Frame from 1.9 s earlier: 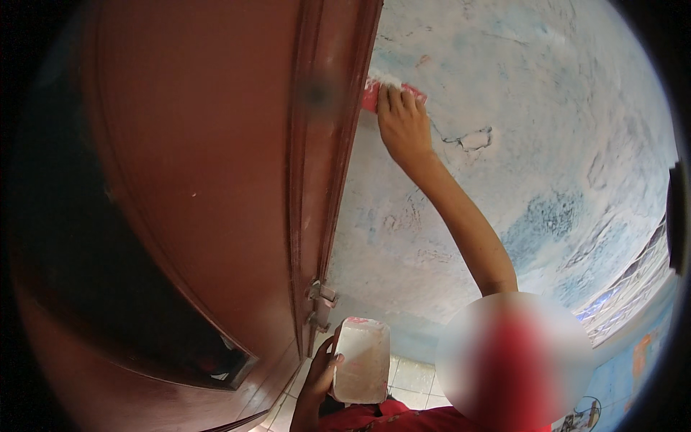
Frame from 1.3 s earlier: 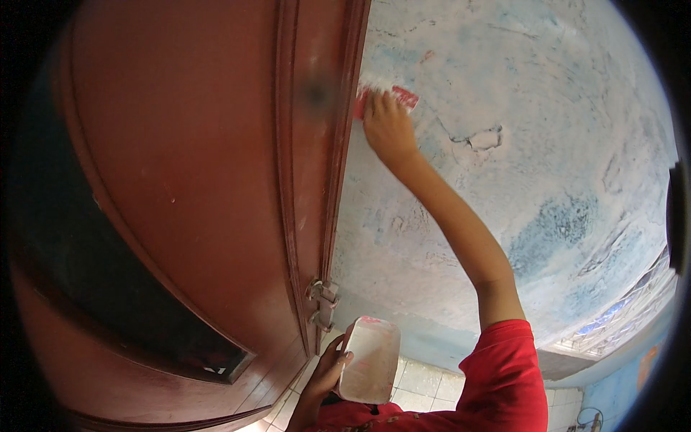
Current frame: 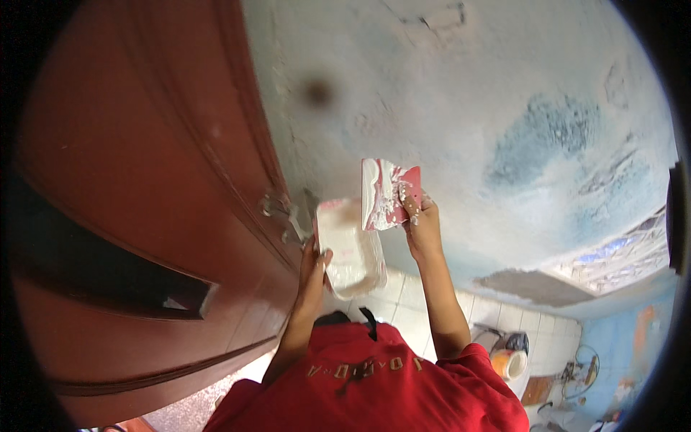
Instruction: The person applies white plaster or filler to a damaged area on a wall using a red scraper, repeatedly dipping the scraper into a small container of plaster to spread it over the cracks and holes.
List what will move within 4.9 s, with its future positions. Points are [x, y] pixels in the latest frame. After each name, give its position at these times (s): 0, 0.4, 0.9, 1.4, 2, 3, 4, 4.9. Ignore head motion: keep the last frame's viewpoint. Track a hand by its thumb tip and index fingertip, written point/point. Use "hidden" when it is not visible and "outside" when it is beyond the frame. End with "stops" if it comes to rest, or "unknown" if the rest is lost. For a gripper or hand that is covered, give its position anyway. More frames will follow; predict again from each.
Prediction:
red plastic scraper: [390, 194] [463, 269] [481, 300] [511, 300] [532, 301] [617, 216] [656, 177] [643, 195]
white rectangular plaster container: [350, 247] [422, 261] [466, 292] [478, 296] [497, 288] [546, 284] [537, 288] [536, 290]
left hand: [328, 251]/[323, 232] [405, 272]/[397, 241] [454, 298]/[446, 270] [467, 292]/[459, 274] [491, 279]/[483, 265] [542, 285]/[534, 274] [534, 292]/[523, 277] [531, 295]/[521, 281]
right hand: [403, 192]/[396, 189] [471, 276]/[473, 268] [482, 310]/[486, 301] [519, 304]/[518, 298] [535, 309]/[536, 302] [615, 227]/[622, 213] [650, 191]/[656, 178] [643, 210]/[646, 198]

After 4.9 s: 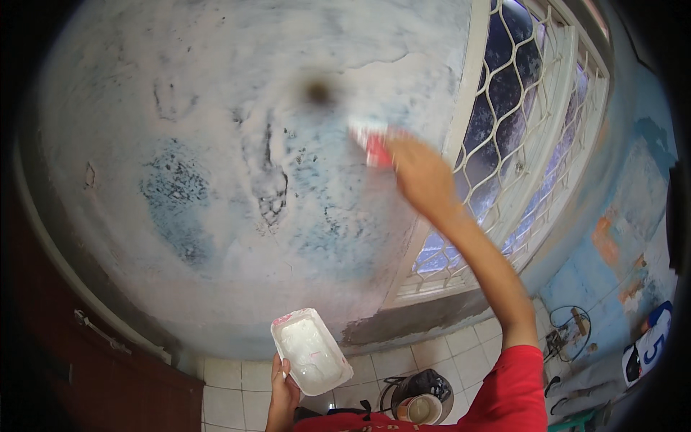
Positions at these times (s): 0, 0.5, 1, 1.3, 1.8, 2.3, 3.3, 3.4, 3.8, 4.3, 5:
red plastic scraper: [378, 144] [354, 188] [333, 240] [386, 108] [350, 175] [318, 250] [303, 130] [302, 181] [318, 172] [318, 256] [340, 229]
white rectangular plaster container: [310, 351] [305, 353] [268, 365] [264, 368] [259, 373] [257, 370] [251, 369] [253, 368] [246, 369] stops
left hand: [284, 361]/[290, 346] [277, 360]/[285, 346] [240, 376]/[248, 357] unknown
right hand: [401, 161]/[388, 141] [369, 201]/[357, 180] [342, 260]/[330, 241] [397, 147]/[385, 122] [365, 203]/[354, 180] [333, 256]/[322, 239] [313, 178]/[302, 154] [311, 214]/[300, 193] [331, 204]/[320, 181] [331, 273]/[319, 255] [350, 257]/[342, 237]

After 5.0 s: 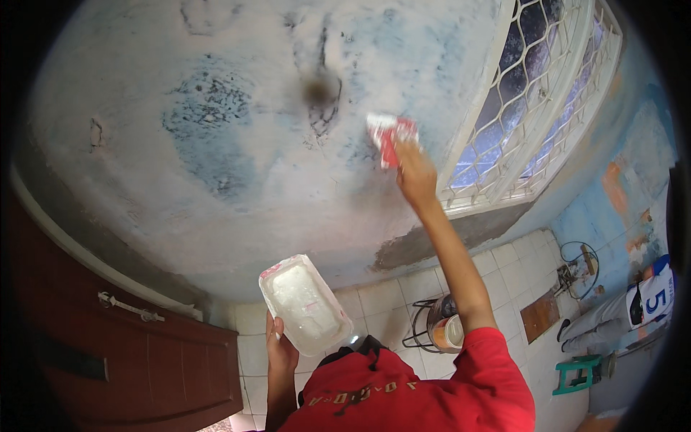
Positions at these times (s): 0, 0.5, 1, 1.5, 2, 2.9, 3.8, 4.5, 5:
red plastic scraper: [392, 137] [382, 177] [368, 205] [363, 209] [376, 137] [366, 205] [374, 198] [362, 222] [396, 256]
white rectangular plaster container: [304, 306] [304, 309] [309, 309] [310, 308] [311, 307] [311, 310] [306, 305] [296, 312] [327, 285]
right hand: [402, 166]/[395, 145] [395, 196]/[387, 174] [378, 218]/[369, 200] [370, 220]/[363, 204] [381, 162]/[373, 144] [375, 215]/[367, 199] [386, 213]/[375, 198] [370, 234]/[366, 219] [409, 255]/[404, 246]

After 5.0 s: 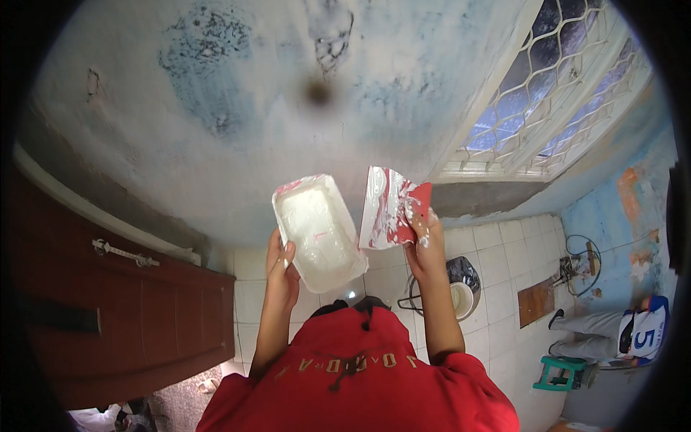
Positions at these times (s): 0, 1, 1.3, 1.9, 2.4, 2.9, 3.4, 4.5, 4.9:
red plastic scraper: [395, 208] [460, 243] [462, 249] [444, 261] [435, 259] [454, 250] [440, 226] [426, 118] [421, 127]
white rectangular plaster container: [318, 233] [439, 250] [440, 253] [429, 259] [427, 259] [421, 261] [381, 257] [313, 213] [311, 214]
left hand: [291, 242]/[288, 221] [437, 267]/[407, 237] [434, 267]/[409, 240] [417, 269]/[399, 248] [418, 269]/[399, 248] [411, 269]/[391, 249] [362, 264]/[354, 245] [282, 207]/[298, 204] [280, 207]/[296, 204]
right hand: [410, 210]/[406, 199] [462, 250]/[463, 233] [464, 255]/[462, 240] [450, 265]/[448, 252] [440, 265]/[440, 250] [459, 251]/[458, 240] [450, 233]/[447, 224] [420, 140]/[425, 117] [417, 155]/[421, 131]

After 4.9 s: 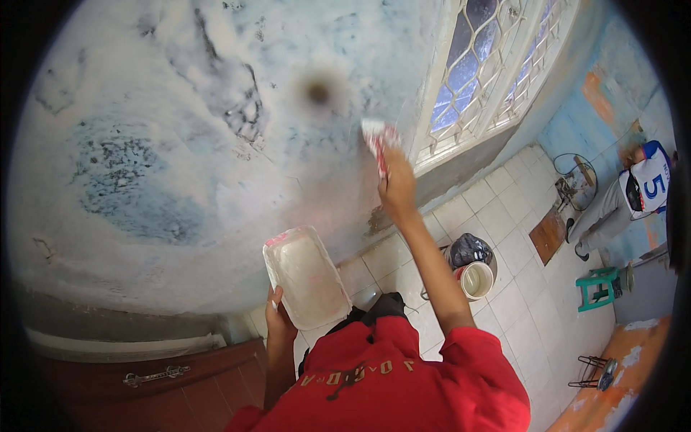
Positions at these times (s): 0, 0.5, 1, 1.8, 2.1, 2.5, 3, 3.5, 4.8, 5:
red plastic scraper: [381, 143] [363, 178] [349, 194] [381, 159] [372, 145] [348, 104] [338, 170] [338, 201] [336, 247] [338, 250]
white rectangular plaster container: [307, 278] [305, 279] [304, 274] [313, 287] [329, 300] [326, 316] [299, 341] [287, 355] [289, 347] [290, 344]
left hand: [275, 287]/[288, 272] [273, 289]/[287, 274] [273, 285]/[288, 270] [288, 303]/[298, 284] [305, 320]/[312, 298] [304, 339]/[310, 316] [279, 362]/[284, 339] [266, 374]/[272, 353] [264, 368]/[274, 344] [264, 365]/[275, 338]
right hand: [388, 174]/[382, 147] [370, 200]/[362, 176] [355, 211]/[345, 191] [387, 182]/[378, 155] [377, 168]/[363, 146] [360, 140]/[339, 113] [349, 192]/[331, 173] [346, 215]/[333, 196] [349, 242]/[339, 236] [351, 248]/[341, 241]

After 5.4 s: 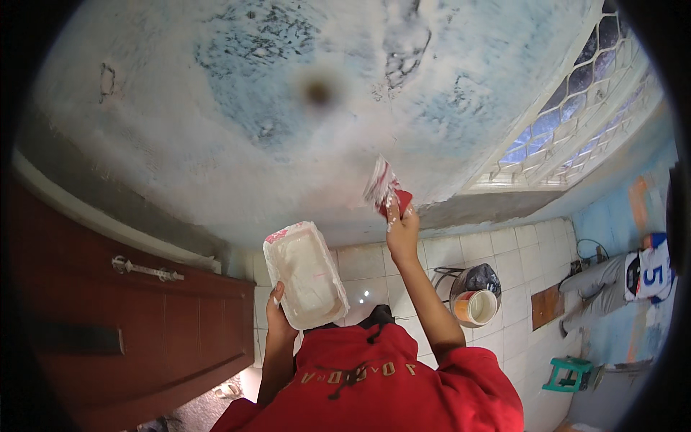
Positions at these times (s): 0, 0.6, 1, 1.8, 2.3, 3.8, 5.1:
red plastic scraper: [388, 190] [335, 192] [349, 158] [346, 183] [339, 179] [323, 162] [361, 176]
white rectangular plaster container: [304, 275] [237, 258] [239, 260] [241, 259] [239, 258] [233, 257] [243, 255]
left hand: [277, 283]/[293, 268] [212, 260]/[231, 249] [213, 262]/[234, 252] [215, 260]/[236, 253] [215, 256]/[237, 248] [209, 259]/[230, 250] [219, 251]/[241, 246]
right hand: [391, 201]/[386, 190] [337, 208]/[336, 186] [352, 176]/[347, 153] [351, 200]/[347, 178] [348, 196]/[340, 174] [323, 186]/[318, 162] [360, 191]/[360, 170]

